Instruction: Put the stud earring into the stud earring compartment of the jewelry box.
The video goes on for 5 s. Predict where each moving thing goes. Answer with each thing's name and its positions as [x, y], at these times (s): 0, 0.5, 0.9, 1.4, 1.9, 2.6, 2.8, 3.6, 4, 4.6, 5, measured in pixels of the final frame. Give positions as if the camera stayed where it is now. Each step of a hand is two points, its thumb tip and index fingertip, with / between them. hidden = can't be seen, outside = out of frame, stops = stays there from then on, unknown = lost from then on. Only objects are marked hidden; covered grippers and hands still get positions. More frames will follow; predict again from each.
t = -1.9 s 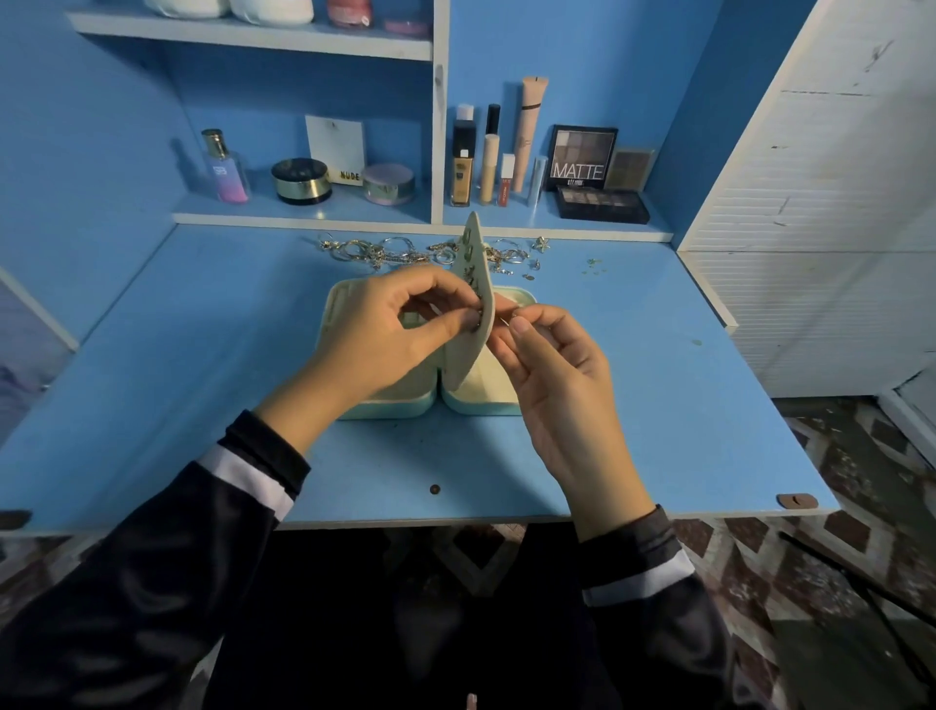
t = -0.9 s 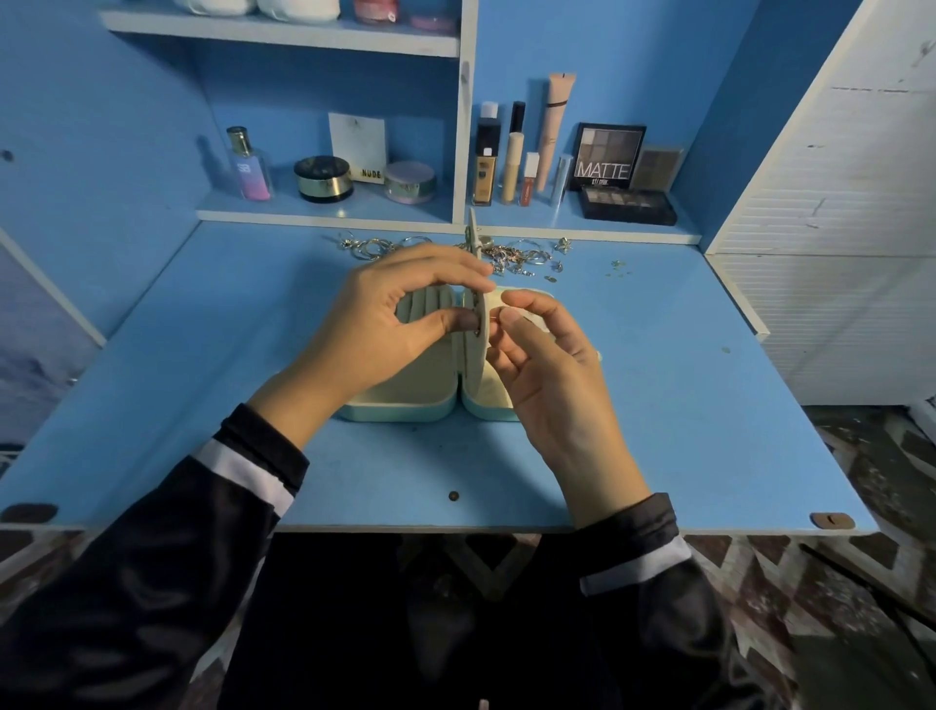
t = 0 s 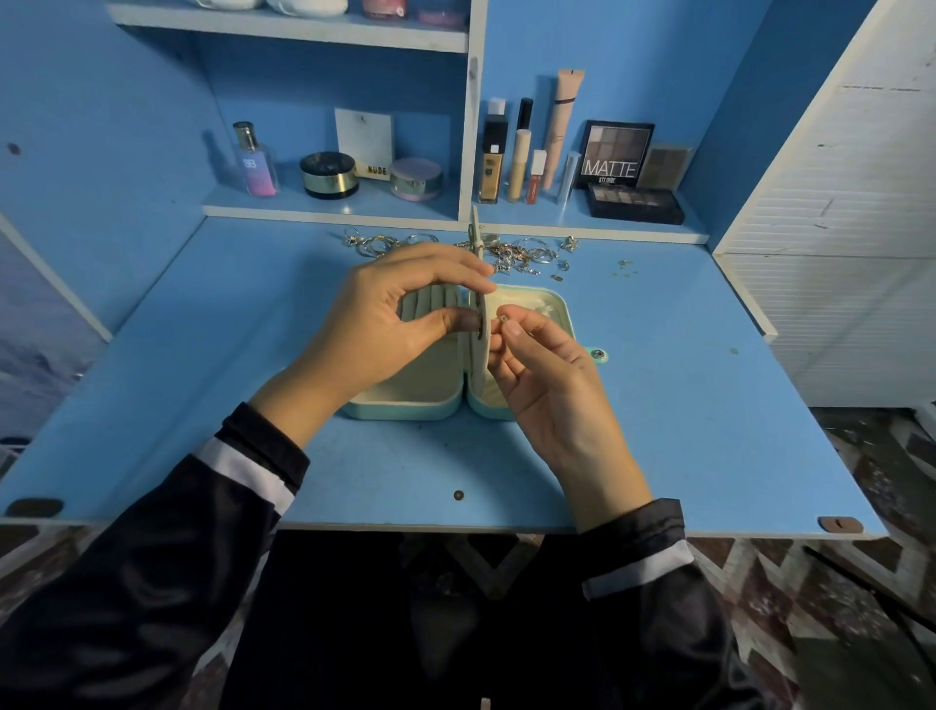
beige perforated earring panel of the jewelry box: [480, 305] [479, 304] [476, 304] [475, 304] [476, 304] [475, 307] [477, 306] [470, 307] [475, 307] [527, 313] [531, 341]
left hand: [475, 311]/[486, 282] [475, 312]/[485, 280] [470, 311]/[480, 281] [471, 310]/[477, 281] [466, 310]/[477, 281] [464, 311]/[477, 279] [466, 310]/[479, 282] [455, 306]/[467, 280] [465, 313]/[478, 269] [532, 320]/[534, 280] [544, 353]/[544, 304]
right hand: [504, 329]/[495, 315] [502, 333]/[490, 316] [500, 332]/[487, 317] [492, 331]/[486, 317] [492, 329]/[490, 319] [490, 330]/[487, 319] [489, 329]/[488, 312] [478, 328]/[482, 320] [491, 341]/[488, 311] [558, 355]/[568, 304] [573, 391]/[588, 352]

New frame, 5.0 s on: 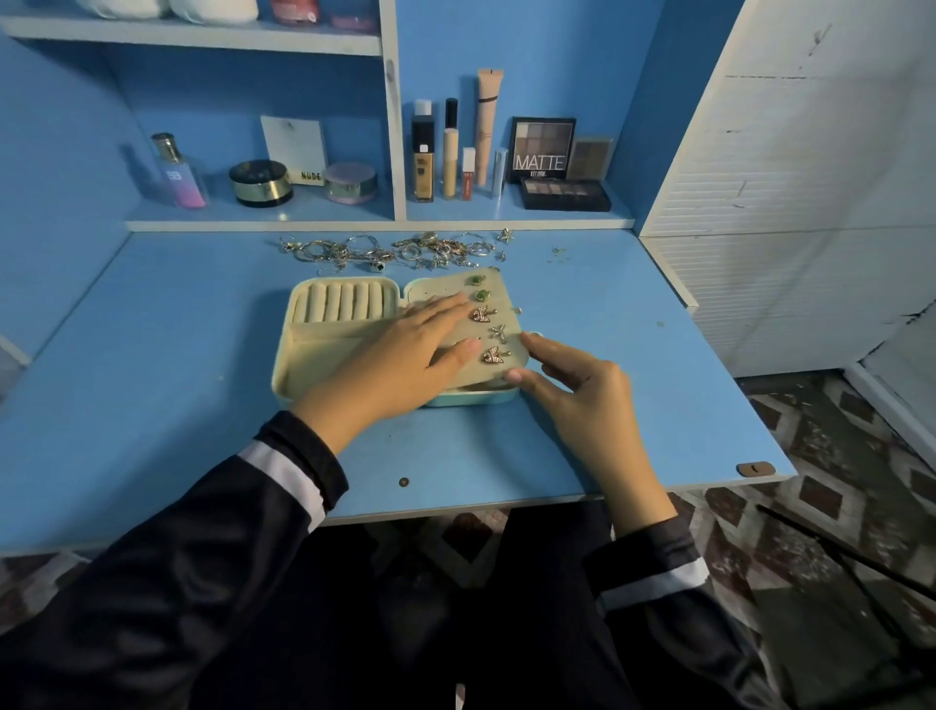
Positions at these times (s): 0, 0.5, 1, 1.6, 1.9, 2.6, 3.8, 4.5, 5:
small oval stud earring: hidden hidden hidden [498, 270] [498, 269] [488, 259] [463, 331] [476, 335] [478, 337]
left hand: [478, 338]/[478, 292] [475, 317]/[478, 288] [492, 261]/[494, 248] [493, 264]/[499, 256] [494, 261]/[497, 260] [481, 262]/[488, 256] [461, 332]/[466, 327] [473, 332]/[476, 328] [471, 338]/[479, 337]
right hand: [508, 371]/[521, 334] [523, 359]/[525, 341] [582, 274]/[574, 268] [575, 259]/[567, 260] [572, 259]/[564, 262] [550, 274]/[546, 277] [527, 343]/[521, 344] stops

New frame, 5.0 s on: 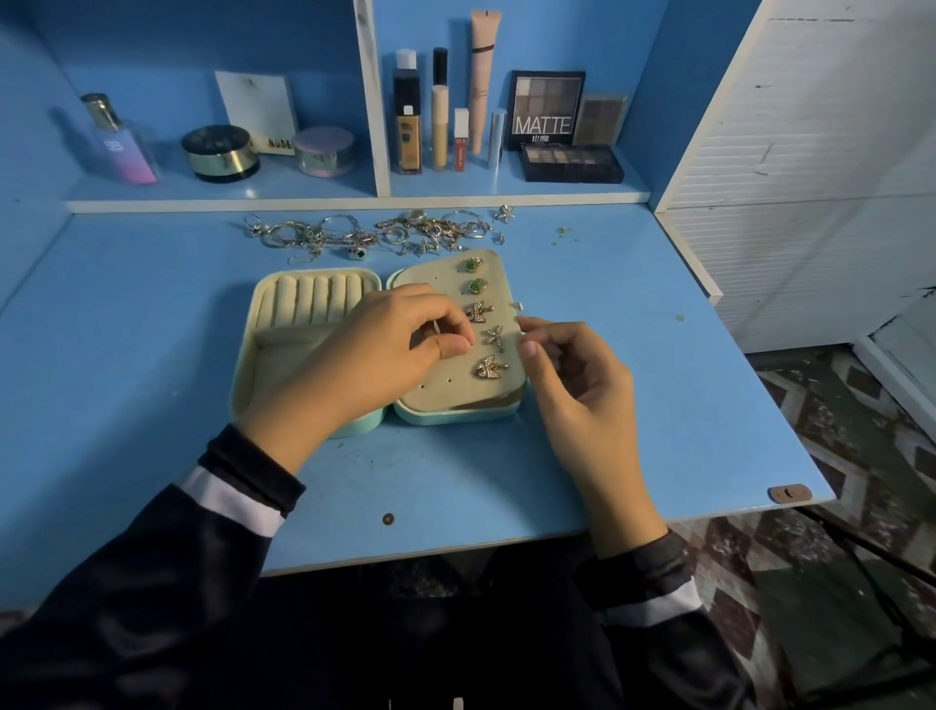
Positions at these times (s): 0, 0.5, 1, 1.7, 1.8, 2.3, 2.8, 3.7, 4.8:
beige perforated earring panel of the jewelry box: [461, 332] [461, 331] [461, 329] [444, 304] [436, 298] [409, 301] [400, 298] stops
left hand: [464, 345]/[473, 344] [466, 340]/[475, 334] [466, 339]/[475, 326] [442, 308]/[483, 240] [430, 303]/[471, 244] [401, 295]/[411, 237] [384, 293]/[388, 239] stops
right hand: [530, 345]/[524, 349] [529, 346]/[523, 349] [530, 346]/[526, 351] [512, 312]/[502, 315] [497, 306]/[488, 310] [455, 296]/[446, 298] [426, 307]/[420, 301] [414, 313]/[406, 304] [414, 311]/[407, 306]

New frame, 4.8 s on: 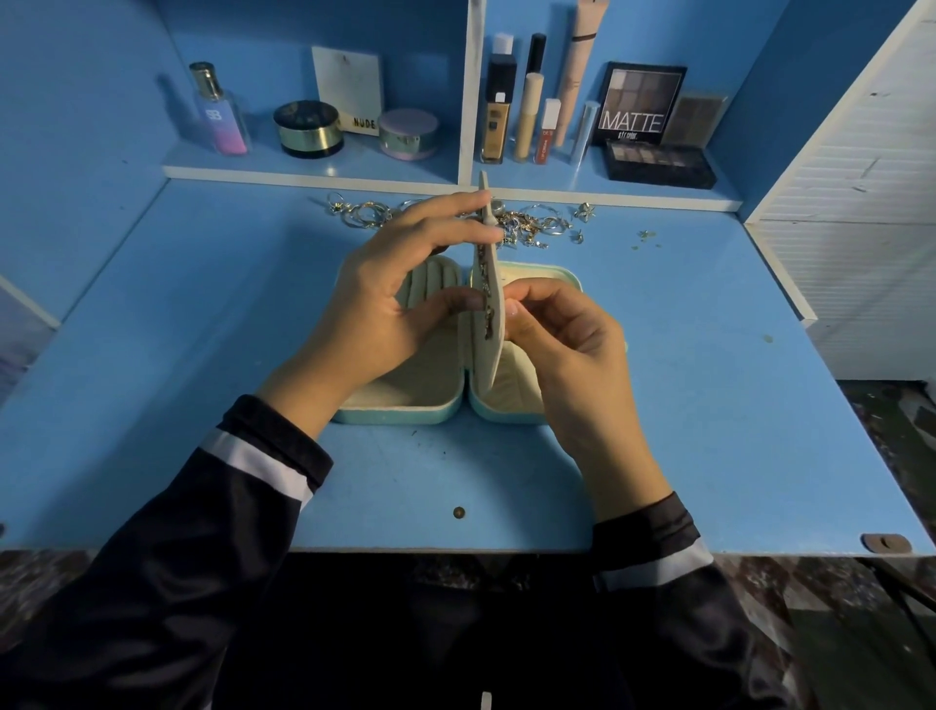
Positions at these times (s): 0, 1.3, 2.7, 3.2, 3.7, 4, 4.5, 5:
beige perforated earring panel of the jewelry box: [487, 290] [481, 288] [486, 293] [536, 307] [543, 337] [537, 344] stops
left hand: [479, 285]/[486, 228] [477, 286]/[476, 230] [481, 292]/[487, 227] [527, 313]/[534, 260] [544, 330]/[557, 281] [543, 331]/[556, 290] [587, 232]/[584, 230] [581, 236]/[581, 230]
right hand: [504, 306]/[496, 301] [495, 309]/[495, 299] [508, 329]/[511, 262] [583, 351]/[587, 296] [603, 389]/[610, 348] [599, 402]/[605, 363] [663, 277]/[656, 270] [647, 243]/[636, 239]

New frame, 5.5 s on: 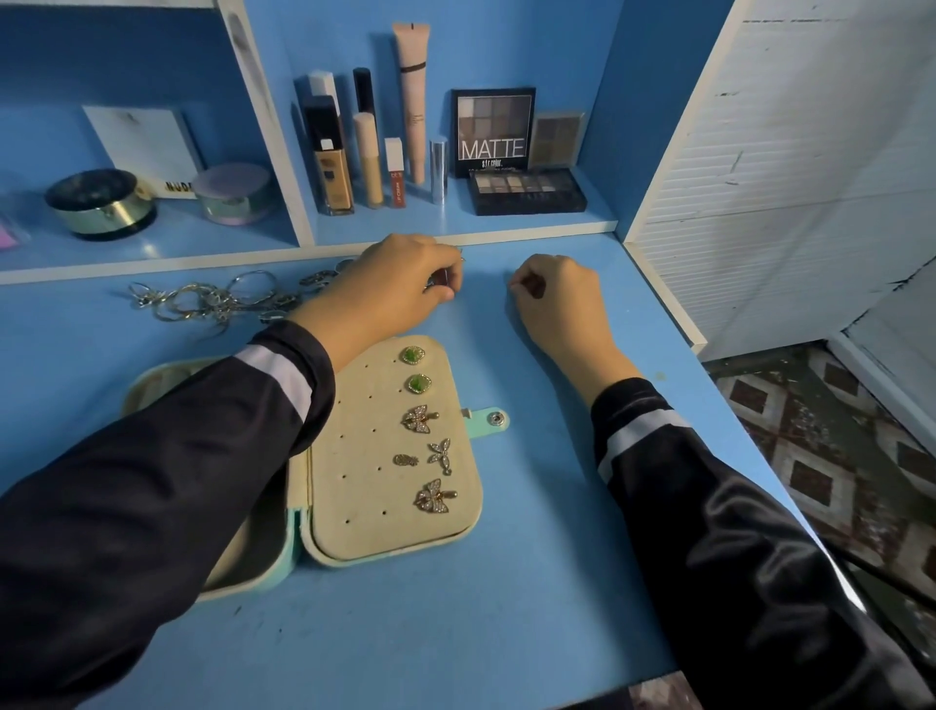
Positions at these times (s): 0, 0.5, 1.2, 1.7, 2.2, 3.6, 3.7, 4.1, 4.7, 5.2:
beige perforated earring panel of the jewelry box: [389, 449] [389, 449] [389, 449] [389, 449] [389, 449] [388, 435] [387, 434] [369, 417] [258, 419] [258, 420]
tiny metal stud earring: hidden hidden [449, 279] [401, 314] [381, 382] [395, 369] [393, 367] hidden hidden hidden
tiny metal earring back: hidden hidden hidden hidden hidden hidden hidden hidden [308, 302] [278, 352]
left hand: [448, 289]/[453, 290] [439, 284]/[441, 282] [444, 280]/[451, 277] [392, 318]/[399, 313] [379, 376]/[387, 377] [385, 374]/[392, 365] [386, 372]/[392, 358] [362, 353]/[373, 265] [262, 354]/[234, 266] [246, 351]/[209, 277]
right hand: [526, 285]/[516, 287] [528, 288]/[518, 290] [529, 279]/[520, 281] [467, 323]/[467, 323] [451, 343]/[447, 345] [446, 328]/[446, 322] [445, 327]/[445, 320] [423, 309]/[418, 298] [318, 308]/[313, 296] [288, 348]/[287, 338]

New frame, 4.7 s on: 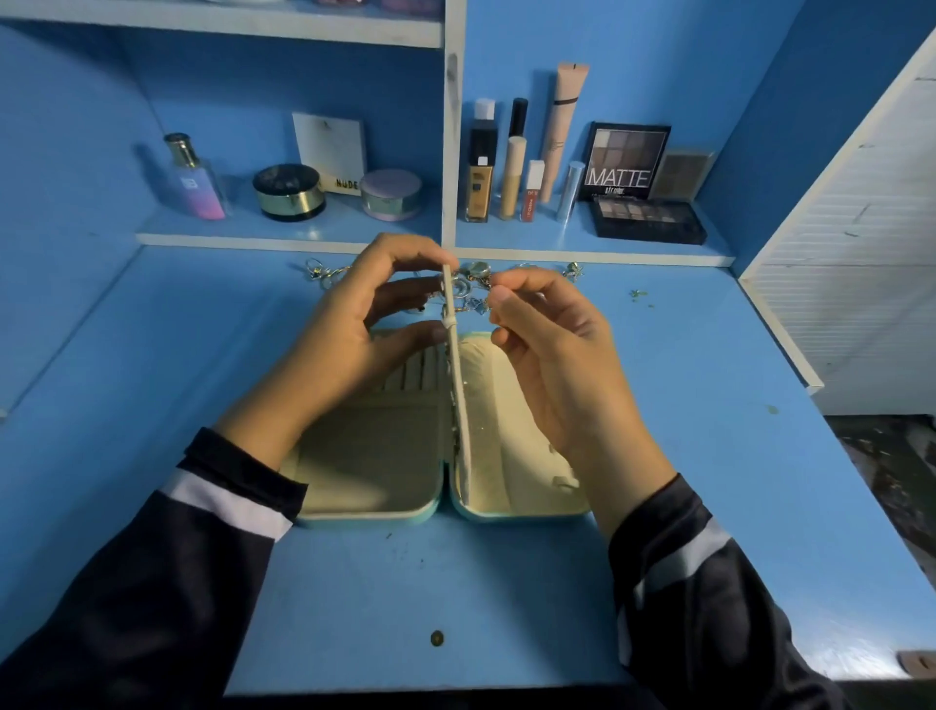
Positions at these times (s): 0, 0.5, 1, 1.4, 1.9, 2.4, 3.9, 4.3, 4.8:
beige perforated earring panel of the jewelry box: [456, 375] [440, 379] [436, 374] [435, 376] [438, 378] [437, 376] [437, 376] [439, 379] [472, 386]
tiny metal earring back: [487, 290] [452, 328] [451, 328] [448, 329] [446, 329] [444, 332] [445, 332] hidden hidden
left hand: [461, 325]/[455, 253] [433, 323]/[423, 260] [436, 318]/[422, 259] [434, 318]/[418, 259] [436, 315]/[416, 258] [433, 317]/[413, 260] [438, 316]/[423, 264] [438, 318]/[428, 268] [475, 328]/[472, 255]
right hand: [491, 297]/[495, 286] [459, 326]/[462, 318] [460, 328]/[452, 326] [459, 330]/[451, 323] [455, 331]/[451, 325] [452, 334]/[449, 321] [453, 337]/[449, 331] [450, 335]/[445, 331] [503, 358]/[492, 295]

